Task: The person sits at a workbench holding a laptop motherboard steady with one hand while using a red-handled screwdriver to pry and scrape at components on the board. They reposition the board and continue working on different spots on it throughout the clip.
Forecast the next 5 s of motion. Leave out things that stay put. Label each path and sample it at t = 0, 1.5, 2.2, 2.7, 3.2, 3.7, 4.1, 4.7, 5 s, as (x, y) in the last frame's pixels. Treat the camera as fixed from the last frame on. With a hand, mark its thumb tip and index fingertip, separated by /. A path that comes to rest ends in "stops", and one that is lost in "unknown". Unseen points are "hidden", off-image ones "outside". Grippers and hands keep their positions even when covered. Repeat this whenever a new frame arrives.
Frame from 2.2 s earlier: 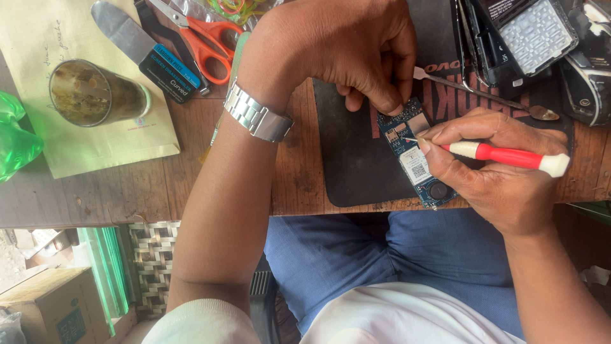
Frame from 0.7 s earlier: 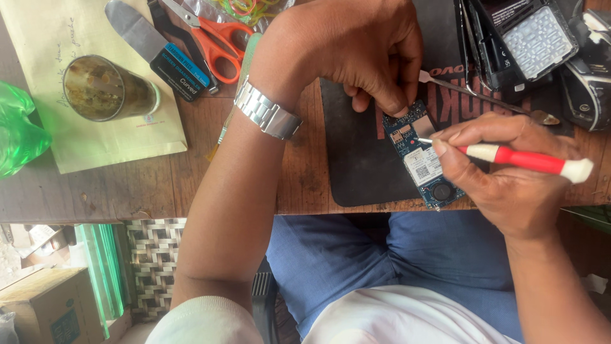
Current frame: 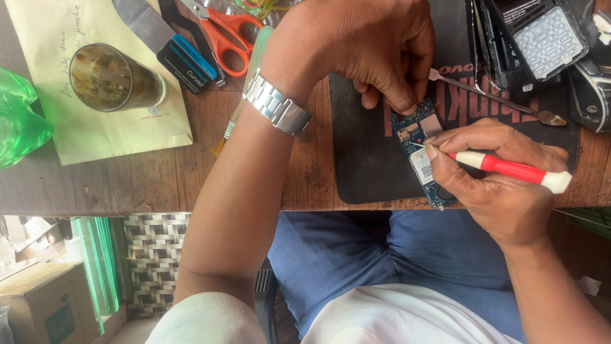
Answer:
red and white screwdriver: (493, 164) (489, 163) (490, 163) (490, 164) (488, 163) (490, 164) (488, 164) (538, 155) (505, 185)
right hand: (432, 148)/(449, 145) (430, 148)/(449, 145) (428, 147)/(446, 146) (427, 150)/(448, 146) (426, 150)/(446, 147) (426, 151)/(446, 147) (426, 152)/(445, 148) (467, 137)/(493, 137) (440, 155)/(471, 152)

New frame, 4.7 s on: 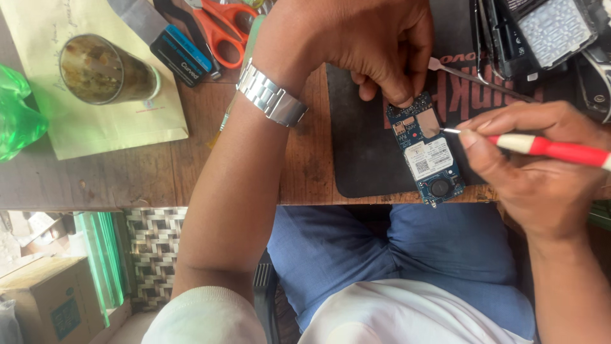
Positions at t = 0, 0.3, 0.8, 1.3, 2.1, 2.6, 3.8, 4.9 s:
red and white screwdriver: (542, 147) (508, 178) (499, 176) (499, 175) (498, 175) (496, 176) (477, 176) (477, 172)
left hand: (406, 103)/(412, 91) (400, 104)/(411, 87) (402, 104)/(413, 87) (401, 103)/(411, 87) (403, 103)/(413, 84) (402, 102)/(412, 86) (409, 97)/(413, 81) (407, 95)/(414, 78)
right hand: (470, 129)/(496, 129) (442, 148)/(473, 144) (436, 144)/(463, 145) (435, 144)/(461, 141) (435, 146)/(462, 142) (435, 143)/(461, 140) (443, 172)/(451, 133) (434, 163)/(443, 127)

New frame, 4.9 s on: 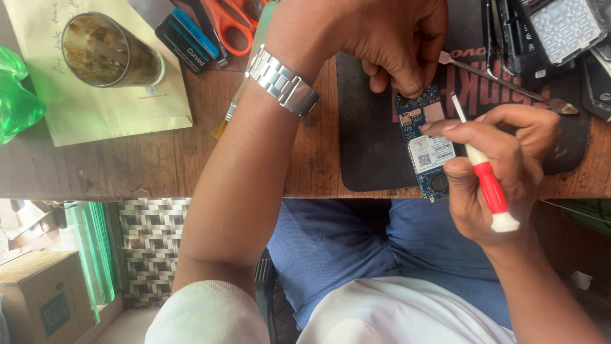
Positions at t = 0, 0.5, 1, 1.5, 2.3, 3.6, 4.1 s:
red and white screwdriver: (481, 169) (477, 168) (482, 170) (486, 161) (493, 159) (477, 162) (463, 163)
right hand: (439, 159)/(448, 124) (437, 153)/(450, 128) (439, 157)/(453, 126) (444, 153)/(449, 127) (451, 154)/(464, 117) (441, 155)/(452, 125) (425, 154)/(440, 125)

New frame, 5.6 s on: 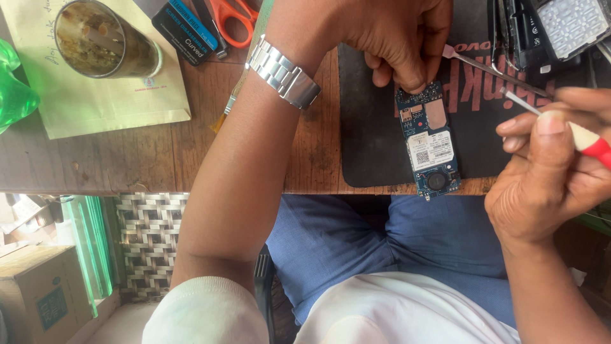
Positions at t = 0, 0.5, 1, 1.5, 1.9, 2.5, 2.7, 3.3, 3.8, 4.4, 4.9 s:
red and white screwdriver: (594, 145) (515, 133) (521, 125) (509, 143) (506, 144) (514, 143) (515, 143) (507, 143) stops
right hand: (551, 128)/(551, 118) (460, 123)/(481, 117) (456, 115)/(479, 113) (443, 121)/(471, 116) (441, 120)/(468, 121) (448, 121)/(471, 119) (448, 120)/(475, 118) (444, 120)/(468, 122) stops

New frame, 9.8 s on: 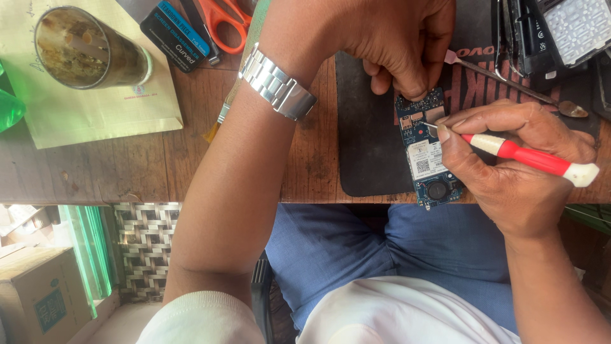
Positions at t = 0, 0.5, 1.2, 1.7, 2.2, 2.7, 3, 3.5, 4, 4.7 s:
red and white screwdriver: (509, 149) (504, 149) (505, 148) (505, 148) (535, 164) (496, 175) (488, 173) (484, 173) stops
left hand: (419, 98)/(428, 76) (420, 99)/(429, 77) (420, 100)/(428, 77) (423, 100)/(428, 77) (435, 86)/(437, 68) (423, 94)/(430, 69) (423, 94)/(429, 71) stops
right hand: (442, 123)/(467, 127) (438, 124)/(463, 127) (439, 121)/(464, 128) (441, 124)/(465, 127) (463, 137)/(492, 134) (434, 142)/(459, 133) (426, 138)/(453, 133) stops

